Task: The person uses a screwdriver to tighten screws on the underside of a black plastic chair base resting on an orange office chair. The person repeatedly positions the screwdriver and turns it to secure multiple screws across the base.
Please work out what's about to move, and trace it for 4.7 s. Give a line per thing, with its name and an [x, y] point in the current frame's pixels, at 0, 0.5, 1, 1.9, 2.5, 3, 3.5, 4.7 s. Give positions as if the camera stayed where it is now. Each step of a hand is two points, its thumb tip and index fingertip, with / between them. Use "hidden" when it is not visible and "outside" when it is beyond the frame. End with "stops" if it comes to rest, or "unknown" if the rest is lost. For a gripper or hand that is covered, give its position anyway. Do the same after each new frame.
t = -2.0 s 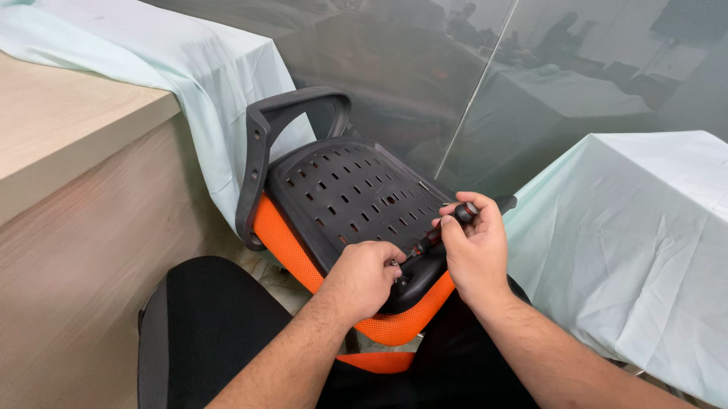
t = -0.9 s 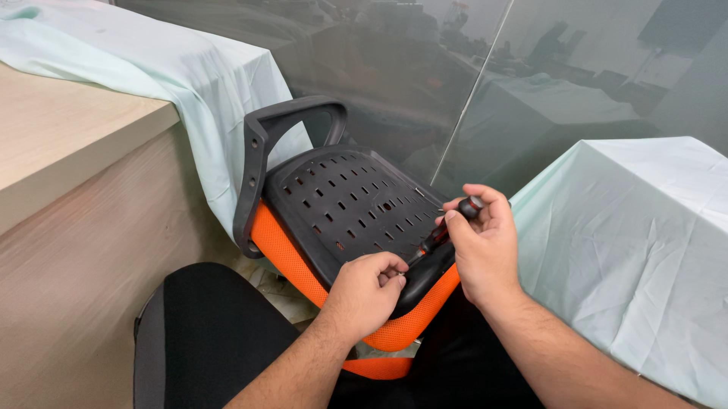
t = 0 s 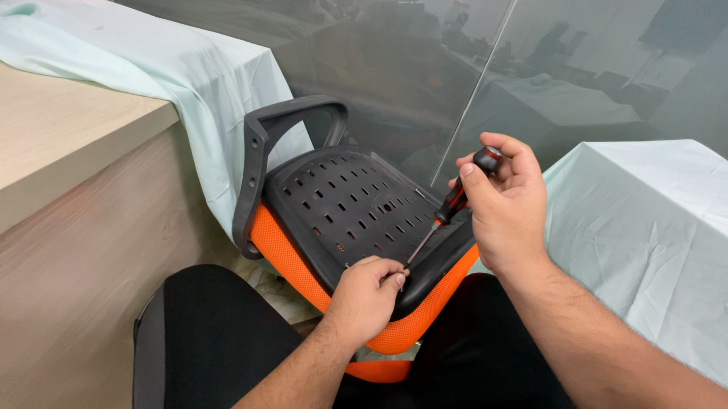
red and black screwdriver: [452, 203] [444, 207] [446, 207] [432, 206] [434, 211] [427, 212] [430, 206] [430, 203]
small metal screw: [404, 275] [402, 277] [409, 281] [407, 281] [409, 282] [407, 288] [404, 295] [402, 295]
left hand: [403, 274]/[406, 270] [406, 278]/[409, 276] [409, 286]/[408, 285] [407, 290]/[404, 289] [416, 281]/[409, 278] [431, 243]/[423, 241] [432, 221]/[430, 216] [436, 213]/[428, 200]
right hand: [468, 167]/[481, 140] [454, 172]/[465, 144] [452, 168]/[458, 140] [454, 177]/[440, 138] [432, 178]/[430, 140] [456, 168]/[437, 148] [450, 172]/[439, 150] [449, 174]/[436, 155]

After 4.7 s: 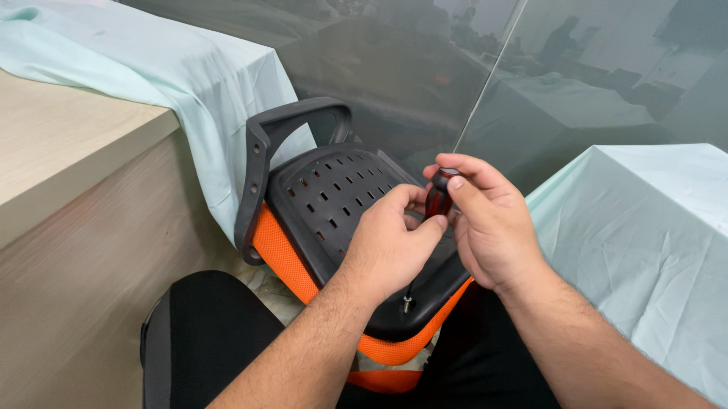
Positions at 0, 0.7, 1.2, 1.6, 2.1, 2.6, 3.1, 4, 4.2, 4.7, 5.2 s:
left hand: [442, 220]/[434, 205] [446, 212]/[440, 205] [456, 221]/[434, 209] [455, 220]/[436, 210] [457, 218]/[435, 210] [451, 214]/[433, 207] [441, 207]/[439, 204] [456, 222]/[435, 209] [448, 214]/[444, 210] [454, 223]/[440, 215] [440, 225]/[440, 218]
right hand: [456, 179]/[443, 160] [459, 181]/[445, 163] [454, 186]/[446, 161] [452, 190]/[444, 160] [455, 189]/[449, 157] [454, 190]/[446, 158] [456, 189]/[451, 163] [449, 190]/[444, 162] [459, 188]/[446, 169] [457, 182]/[449, 156] [473, 187]/[445, 165]

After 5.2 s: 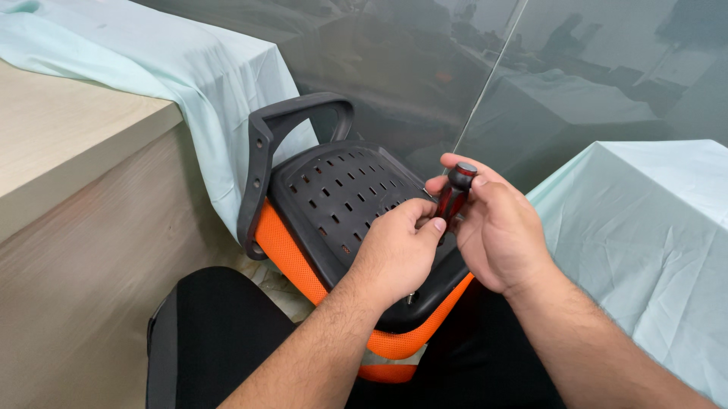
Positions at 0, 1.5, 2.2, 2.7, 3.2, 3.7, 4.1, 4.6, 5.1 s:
left hand: [443, 221]/[442, 214] [455, 231]/[444, 220] [450, 224]/[449, 219] [452, 226]/[443, 217] [448, 222]/[445, 214] [456, 234]/[442, 211] [452, 229]/[438, 224] [439, 225]/[439, 218] [451, 236]/[437, 225]
right hand: [476, 183]/[447, 161] [467, 178]/[460, 163] [477, 179]/[456, 160] [472, 176]/[454, 160] [469, 188]/[456, 157] [460, 185]/[457, 161] [454, 187]/[448, 157] [470, 184]/[455, 162] [454, 183]/[457, 160]

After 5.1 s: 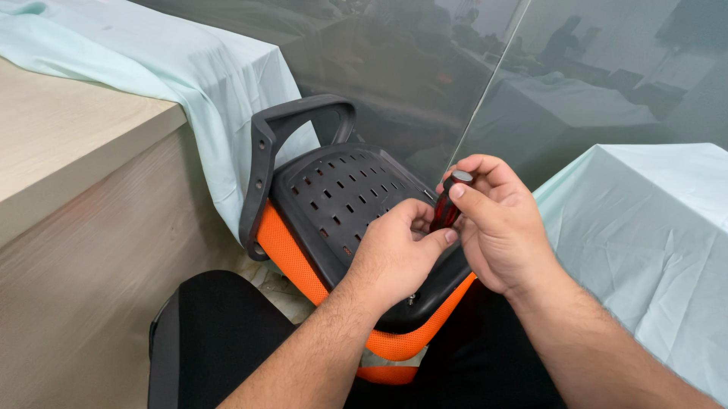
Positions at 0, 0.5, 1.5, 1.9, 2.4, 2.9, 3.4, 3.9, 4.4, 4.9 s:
right hand: [457, 181]/[460, 158] [472, 183]/[453, 163] [470, 186]/[454, 161] [459, 183]/[454, 160] [480, 184]/[456, 162] [458, 182]/[455, 159] [470, 189]/[454, 166] [459, 184]/[459, 162] [471, 187]/[457, 165] [467, 188]/[457, 164]

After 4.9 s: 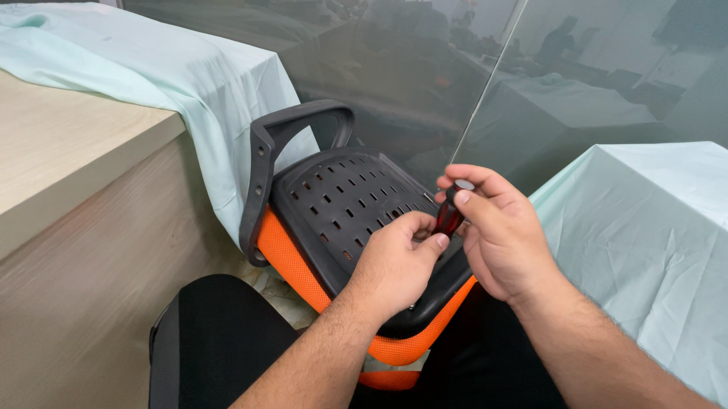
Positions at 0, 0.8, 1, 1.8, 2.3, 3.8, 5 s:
red and black screwdriver: [446, 222] [441, 221] [440, 221] [441, 238] [441, 237] [441, 229] [447, 228]
left hand: [447, 234]/[443, 225] [445, 236]/[443, 221] [439, 238]/[439, 232] [410, 311]/[405, 308] [408, 310]/[410, 305] [457, 236]/[452, 222] [456, 236]/[448, 229]

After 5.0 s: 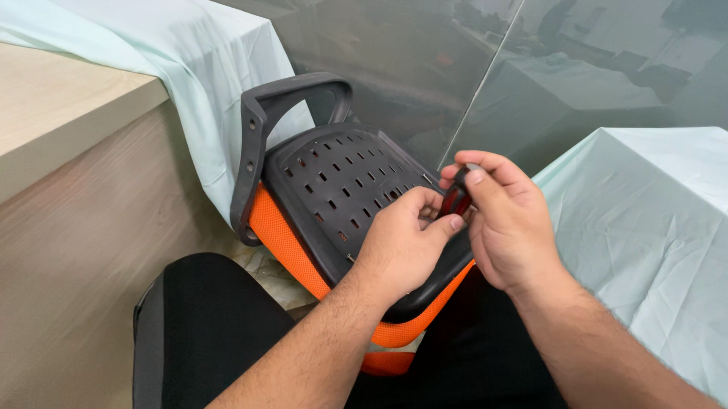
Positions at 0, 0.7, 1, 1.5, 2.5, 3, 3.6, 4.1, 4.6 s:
red and black screwdriver: [449, 210] [450, 215] [454, 219] [451, 228] [459, 212] [464, 213] [470, 214] [472, 215] [470, 235]
black perforated plastic chair panel: [363, 201] [363, 201] [363, 201] [363, 201] [376, 206] [377, 199] [385, 191] [387, 185] [402, 199]
orange office chair: [301, 265] [301, 265] [301, 265] [301, 265] [396, 284] [394, 280] [389, 272] [385, 263] [368, 259]
left hand: [458, 219]/[449, 211] [461, 231]/[453, 217] [456, 238]/[453, 228] [462, 289]/[439, 263] [412, 248]/[398, 225] [402, 234]/[406, 220] [403, 226]/[399, 210] [404, 224]/[411, 209] [402, 231]/[400, 222]
right hand: [476, 169]/[462, 154] [465, 184]/[463, 162] [460, 181]/[469, 166] [460, 190]/[462, 174] [476, 220]/[472, 190] [480, 220]/[477, 192] [487, 224]/[486, 195] [493, 228]/[491, 201] [486, 236]/[486, 215]

